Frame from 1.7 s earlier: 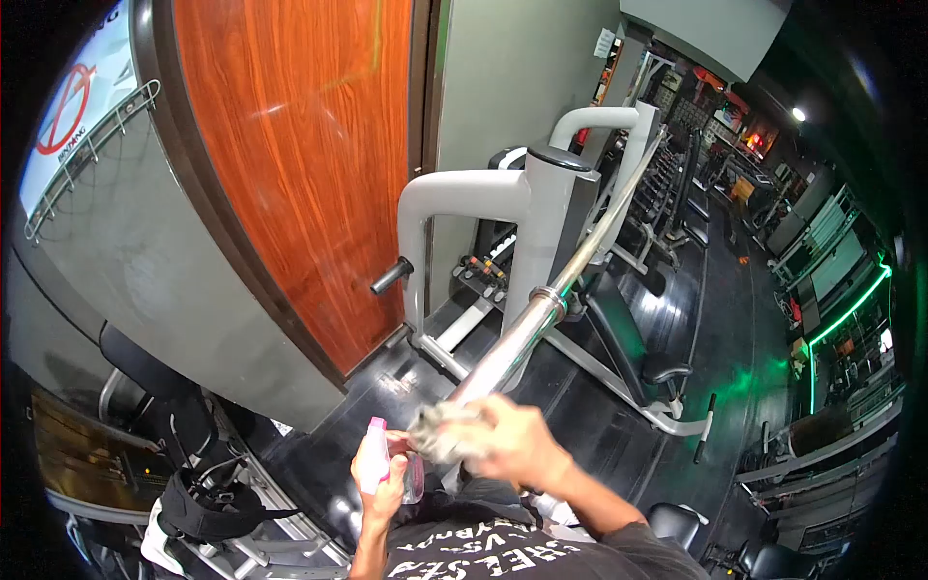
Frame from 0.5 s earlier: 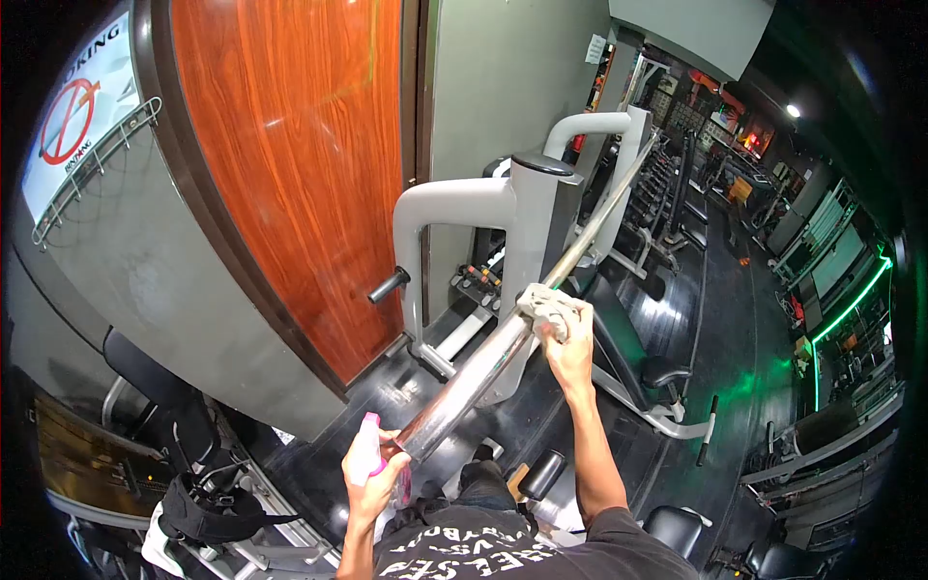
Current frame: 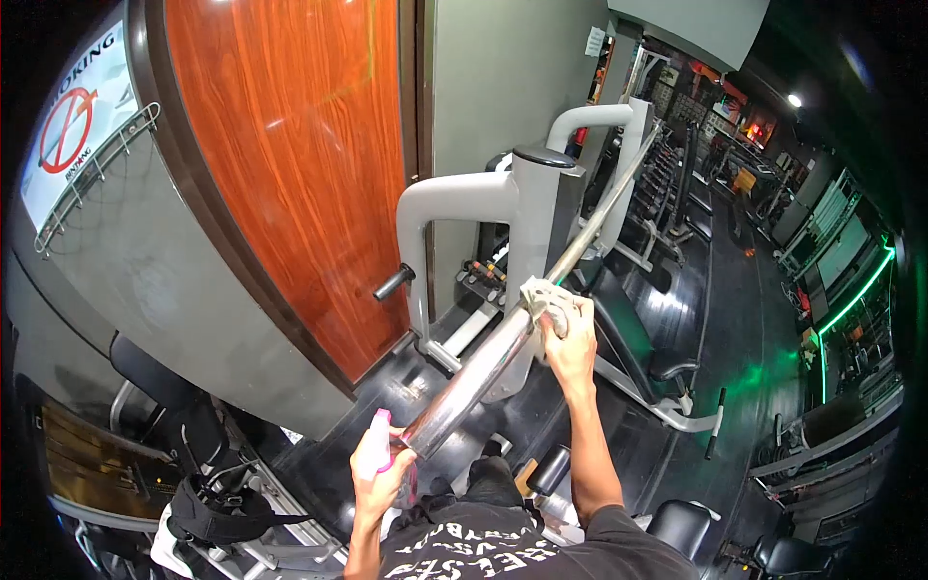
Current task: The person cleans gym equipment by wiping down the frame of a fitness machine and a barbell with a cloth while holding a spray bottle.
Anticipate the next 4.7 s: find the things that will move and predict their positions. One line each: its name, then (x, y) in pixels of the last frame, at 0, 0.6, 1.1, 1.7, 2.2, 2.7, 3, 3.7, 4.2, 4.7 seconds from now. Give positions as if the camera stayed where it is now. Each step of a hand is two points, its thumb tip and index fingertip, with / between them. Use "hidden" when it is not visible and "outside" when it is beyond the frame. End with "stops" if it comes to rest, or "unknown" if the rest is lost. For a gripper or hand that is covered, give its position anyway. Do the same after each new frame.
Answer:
crumpled beige cloth: (545, 303) (487, 346) (528, 310) (466, 379) (469, 366) (495, 335) (430, 412) (493, 345) (498, 338) (510, 327)
left hand: (413, 450)/(387, 409) (404, 447)/(389, 414) (405, 450)/(395, 425) (407, 447)/(396, 427) (405, 449)/(390, 413) (388, 434)/(382, 429) (392, 439)/(386, 431) (383, 449)/(386, 428) (392, 448)/(390, 427) (391, 439)/(385, 420)
right hand: (544, 311)/(549, 296) (483, 359)/(484, 344) (526, 325)/(536, 300) (492, 396)/(472, 372) (487, 384)/(463, 365) (505, 356)/(495, 332) (452, 430)/(427, 406) (499, 366)/(498, 346) (494, 358)/(502, 327) (508, 345)/(507, 322)

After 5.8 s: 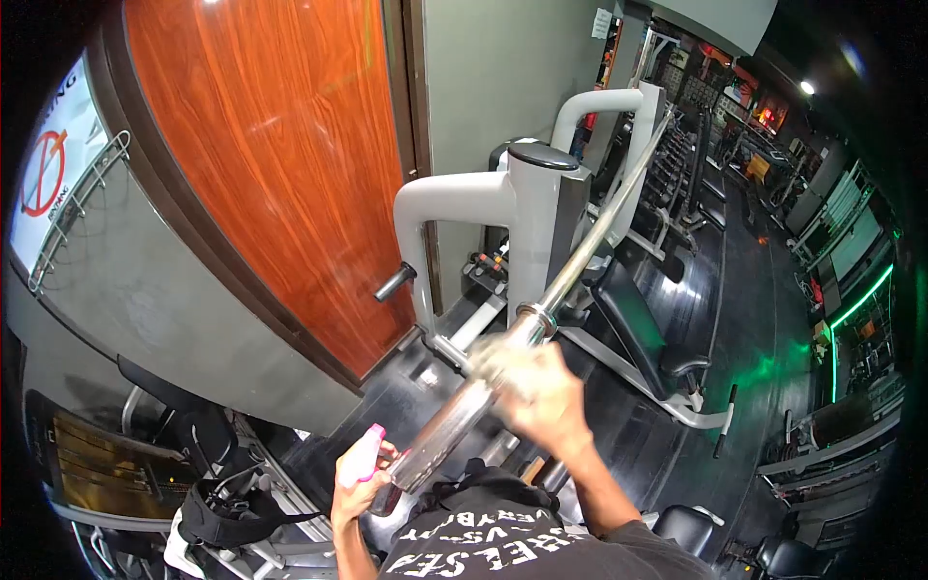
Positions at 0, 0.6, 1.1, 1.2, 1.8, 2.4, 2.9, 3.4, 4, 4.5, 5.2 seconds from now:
crumpled beige cloth: (500, 364) (517, 343) (507, 360) (539, 338) (477, 382) (419, 446) (469, 392) (515, 348) (454, 401) (453, 397) (540, 336)
clear spray bottle with pink and white trigger: (370, 470) (368, 486) (371, 497) (375, 495) (373, 485) (376, 479) (376, 478) (384, 484) (385, 483) (389, 485) (389, 491)
left hand: (395, 474)/(385, 436) (395, 483)/(385, 439) (383, 482)/(381, 448) (389, 484)/(388, 450) (388, 472)/(391, 450) (391, 464)/(387, 444) (390, 461)/(385, 437) (394, 472)/(386, 448) (402, 471)/(377, 435) (391, 466)/(372, 440) (424, 477)/(391, 460)
right hand: (502, 387)/(490, 367) (512, 358)/(523, 339) (502, 380)/(513, 356) (531, 348)/(548, 328) (478, 408)/(476, 375) (426, 466)/(408, 445) (471, 413)/(465, 395) (504, 367)/(512, 347) (459, 424)/(453, 404) (464, 415)/(461, 395) (531, 346)/(545, 322)

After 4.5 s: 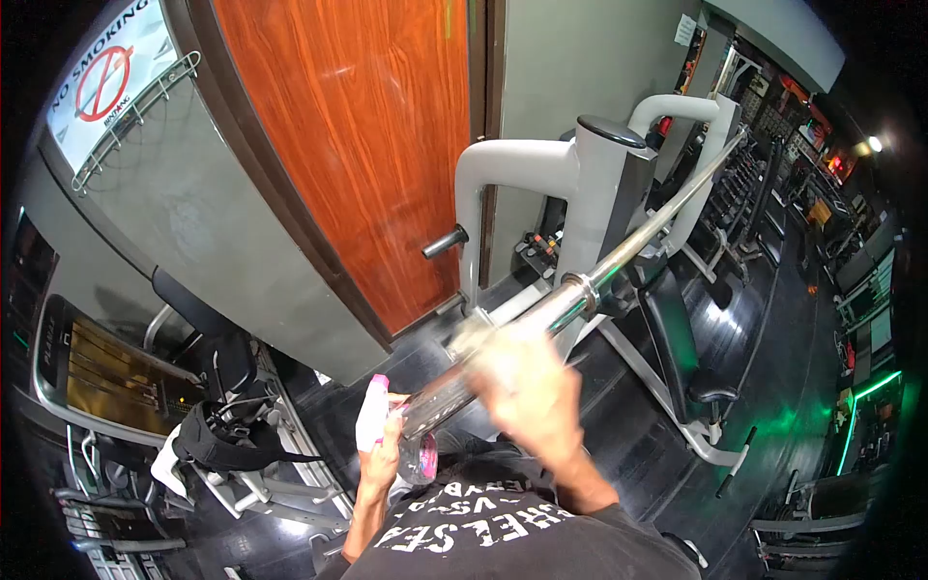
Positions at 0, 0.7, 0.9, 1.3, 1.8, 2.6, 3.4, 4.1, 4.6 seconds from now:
crumpled beige cloth: (480, 347) (582, 306) (583, 310) (493, 343) (524, 326) (507, 345) (480, 354) (417, 417) (524, 330)
clear spray bottle with pink and white trigger: (392, 431) (389, 435) (391, 439) (378, 425) (378, 421) (357, 420) (369, 416) (374, 412) (384, 425)
left hand: (398, 411)/(386, 381) (429, 428)/(400, 402) (434, 428)/(406, 410) (427, 433)/(401, 399) (401, 426)/(399, 392) (395, 425)/(359, 373) (380, 412)/(379, 378) (388, 408)/(395, 378) (395, 410)/(400, 394)
right hand: (487, 368)/(488, 346) (571, 315)/(590, 293) (567, 327)/(592, 297) (491, 374)/(495, 348) (516, 351)/(520, 325) (514, 368)/(512, 346) (476, 380)/(480, 352) (438, 444)/(416, 410) (511, 351)/(524, 326)

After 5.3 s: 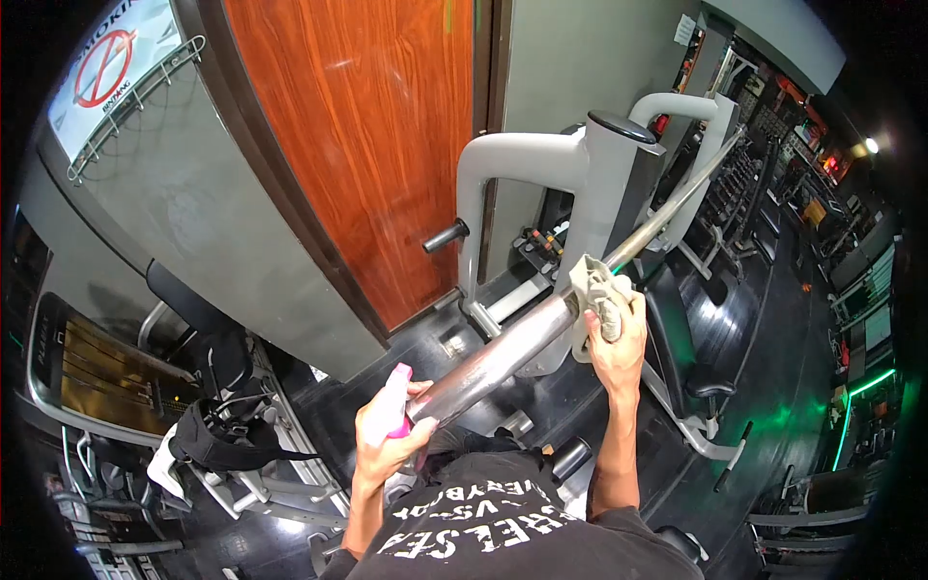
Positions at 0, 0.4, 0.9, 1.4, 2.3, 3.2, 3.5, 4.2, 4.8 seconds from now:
crumpled beige cloth: (597, 297) (561, 306) (582, 291) (604, 289) (627, 292) (603, 267) (603, 264) (595, 256) (609, 247)
clear spray bottle with pink and white trigger: (396, 413) (398, 430) (389, 416) (385, 417) (362, 454) (553, 358) (565, 347) (598, 315) (618, 306)
left hand: (430, 415)/(413, 369) (440, 425)/(416, 394) (414, 410)/(410, 387) (417, 412)/(402, 388) (377, 503)/(361, 414) (587, 373)/(574, 328) (598, 354)/(587, 316) (621, 313)/(596, 274) (641, 303)/(623, 288)
right hand: (587, 308)/(602, 285) (550, 330)/(564, 294) (576, 302)/(594, 286) (593, 306)/(609, 279) (625, 288)/(625, 275) (590, 270)/(596, 256) (592, 272)/(598, 256) (596, 268)/(598, 246) (609, 258)/(611, 231)

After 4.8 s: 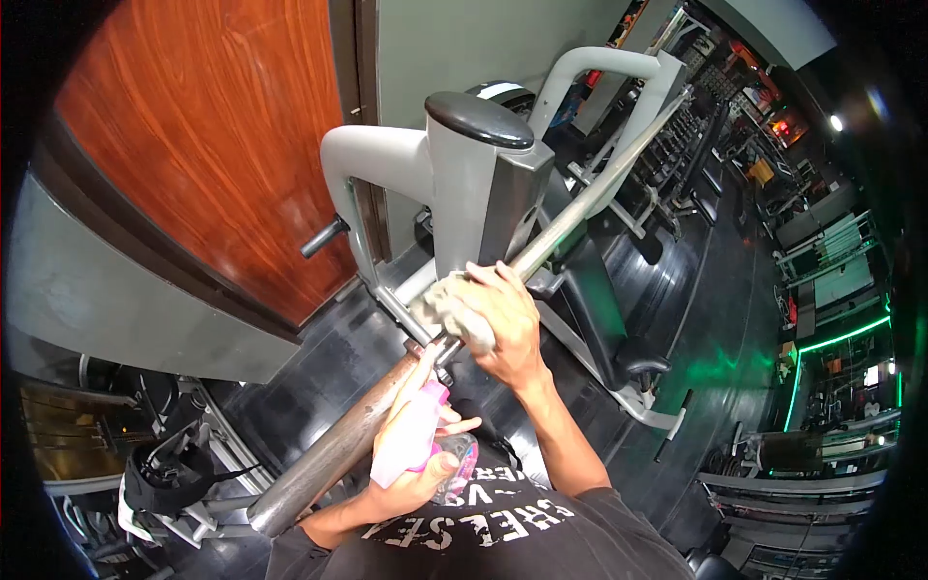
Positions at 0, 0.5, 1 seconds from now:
crumpled beige cloth: (452, 312) (454, 296) (484, 360)
right hand: (456, 324)/(454, 290) (456, 312)/(463, 281) (491, 338)/(494, 317)

